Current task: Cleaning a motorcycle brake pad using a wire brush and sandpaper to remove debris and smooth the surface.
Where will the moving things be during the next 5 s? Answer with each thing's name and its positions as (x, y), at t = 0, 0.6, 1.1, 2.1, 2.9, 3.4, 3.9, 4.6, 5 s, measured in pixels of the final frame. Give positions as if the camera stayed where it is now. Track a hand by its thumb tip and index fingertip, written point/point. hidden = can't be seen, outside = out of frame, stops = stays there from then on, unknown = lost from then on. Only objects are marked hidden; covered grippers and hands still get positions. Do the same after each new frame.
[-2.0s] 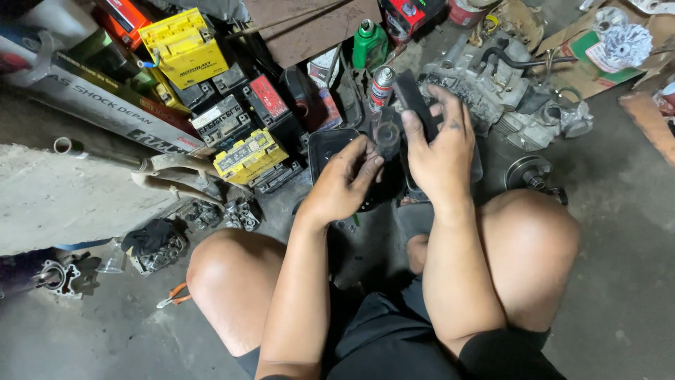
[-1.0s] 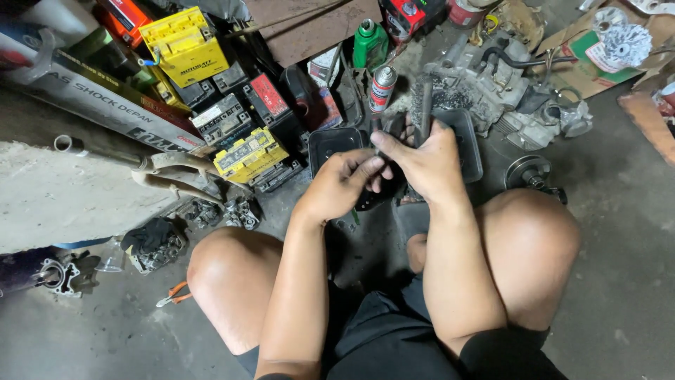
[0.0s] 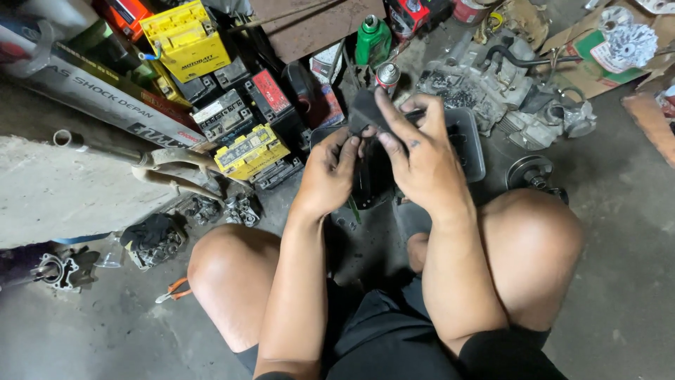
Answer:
black wire brush: (378, 118) (367, 129) (372, 127) (375, 113) (382, 106) (373, 112) (394, 96) (383, 109) (387, 105)
grey brake pad: (360, 120) (367, 106) (370, 104) (367, 127) (368, 119) (364, 128) (375, 114) (361, 115) (360, 109)
right hand: (386, 135)/(378, 94) (373, 148)/(358, 111) (379, 143)/(368, 104) (382, 133)/(378, 90) (387, 130)/(389, 86) (381, 132)/(376, 91) (399, 120)/(400, 75) (392, 128)/(384, 87) (397, 125)/(391, 84)

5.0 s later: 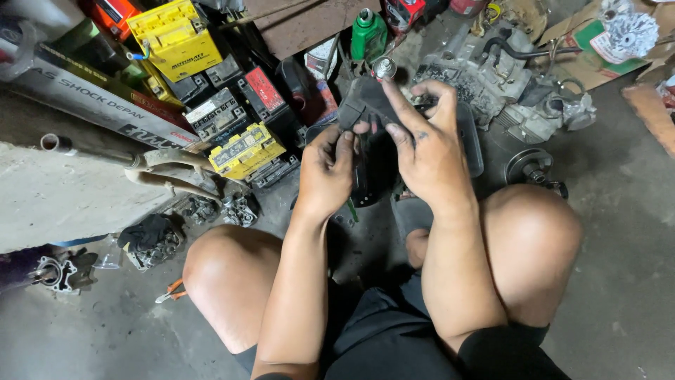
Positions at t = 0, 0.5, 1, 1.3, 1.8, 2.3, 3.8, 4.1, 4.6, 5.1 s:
black wire brush: (380, 103) (395, 93) (378, 101) (418, 84) (438, 108) (415, 118) (375, 114) (372, 120) (372, 111) (372, 114)
grey brake pad: (352, 108) (355, 103) (369, 120) (368, 107) (376, 120) (372, 129) (353, 122) (347, 122) (356, 127) (352, 127)
left hand: (350, 130)/(366, 147) (350, 131)/(368, 134) (368, 140)/(370, 158) (357, 137)/(376, 130) (359, 140)/(372, 159) (340, 130)/(361, 139) (337, 121)/(349, 122) (329, 122)/(339, 119) (339, 125)/(349, 121) (328, 122)/(338, 122)
right hand: (391, 123)/(383, 81) (404, 115)/(405, 70) (392, 121)/(380, 81) (424, 103)/(431, 62) (456, 96)/(441, 72) (404, 119)/(407, 95) (389, 133)/(376, 95) (387, 138)/(375, 105) (385, 132)/(376, 95) (385, 135)/(376, 98)

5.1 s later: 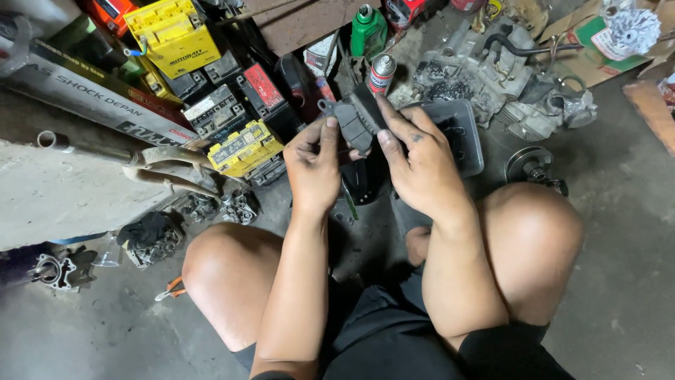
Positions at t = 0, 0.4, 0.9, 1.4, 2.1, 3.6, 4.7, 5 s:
black wire brush: (371, 112) (378, 112) (383, 120) (381, 126) (393, 118) (387, 98) (396, 94) (382, 96)
grey brake pad: (351, 126) (355, 135) (365, 150) (365, 156) (355, 117) (360, 103) (366, 105) (352, 104)
left hand: (326, 120)/(336, 120) (341, 122)/(355, 120) (349, 132)/(364, 133) (349, 137)/(365, 139) (334, 119)/(351, 124) (354, 132)/(357, 131) (362, 135)/(367, 129) (350, 131)/(355, 134)
right hand: (384, 133)/(375, 96) (392, 132)/(378, 97) (402, 136)/(385, 100) (399, 142)/(381, 108) (375, 139)/(383, 134) (386, 127)/(399, 80) (397, 122)/(408, 72) (385, 126)/(394, 75)

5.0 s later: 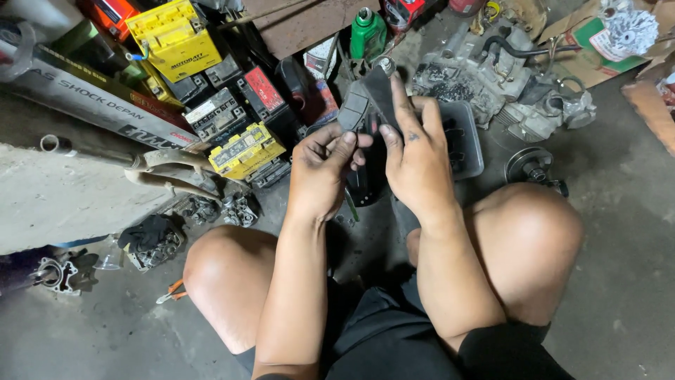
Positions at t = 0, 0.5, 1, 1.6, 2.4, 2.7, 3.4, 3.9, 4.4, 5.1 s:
black wire brush: (383, 98) (365, 121) (373, 110) (366, 117) (404, 116) (439, 110) (471, 141) (475, 150) (448, 123) (455, 107)
grey brake pad: (353, 107) (337, 97) (343, 100) (338, 98) (375, 97) (407, 96) (453, 137) stops
left hand: (351, 133)/(357, 136) (336, 127)/(343, 125) (342, 129)/(347, 126) (338, 128)/(343, 130) (384, 123)/(381, 114) (405, 121)/(401, 110) (415, 137)/(408, 129) (401, 141)/(405, 127) (369, 133)/(368, 132) (392, 146)/(384, 129)
right hand: (387, 128)/(395, 77) (378, 146)/(367, 100) (387, 137)/(381, 90) (378, 141)/(369, 95) (386, 124)/(388, 134) (419, 114)/(417, 122) (464, 154)/(469, 153) (471, 165)/(482, 155) (438, 130)/(448, 126) (444, 111)/(449, 113)

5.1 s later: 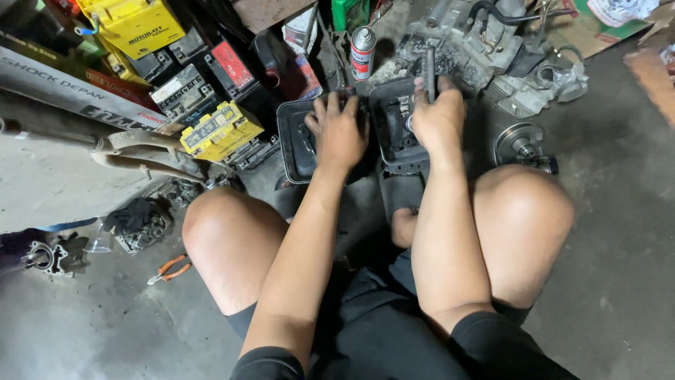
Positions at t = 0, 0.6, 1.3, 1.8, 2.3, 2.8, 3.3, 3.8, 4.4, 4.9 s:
black wire brush: (429, 78) (460, 80) (457, 79) (453, 84) (452, 85) (420, 79) (384, 78) (353, 85) (349, 88) (320, 86)
small metal clip: hidden hidden hidden hidden hidden (390, 88) (334, 98) (311, 109) (311, 111) (305, 96)
left hand: (365, 122)/(356, 104) (385, 113)/(391, 108) (407, 104)/(416, 97) (410, 97)/(412, 94) (410, 102)/(410, 100) (393, 90)/(389, 83) (322, 110)/(315, 71) (291, 113)/(298, 111) (308, 116)/(306, 114) (293, 113)/(295, 118)
right hand: (417, 83)/(424, 85) (445, 84)/(453, 88) (444, 82)/(453, 84) (444, 89)/(456, 87) (442, 95)/(458, 90) (398, 83)/(398, 92) (352, 91)/(355, 83) (329, 103)/(330, 94) (318, 106)/(320, 103) (329, 97)/(322, 73)

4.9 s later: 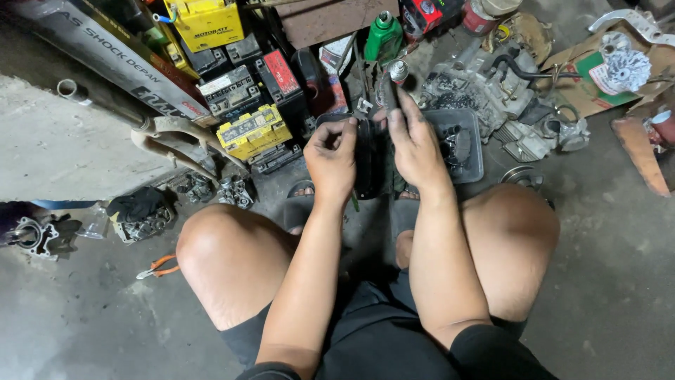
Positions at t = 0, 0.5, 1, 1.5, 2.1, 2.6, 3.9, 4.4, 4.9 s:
black wire brush: (388, 98) (375, 116) (371, 115) (392, 105) (417, 107) (414, 110) (370, 117) (378, 116) (377, 119)
small metal clip: (364, 107) (353, 116) (352, 116) (368, 110) (378, 132) (375, 134) (349, 121) hidden hidden
left hand: (350, 120)/(350, 125) (355, 117)/(350, 119) (341, 119)/(344, 127) (353, 117)/(356, 129) (375, 134)/(379, 115) (376, 152)/(375, 111) (352, 124)/(346, 108) (371, 122)/(358, 101) (352, 124)/(363, 111)
right hand: (398, 108)/(388, 88) (374, 126)/(370, 93) (368, 122)/(369, 90) (382, 114)/(397, 85) (384, 118)/(393, 99) (381, 121)/(392, 102) (375, 132)/(369, 95) (381, 132)/(375, 98) (384, 132)/(377, 101)

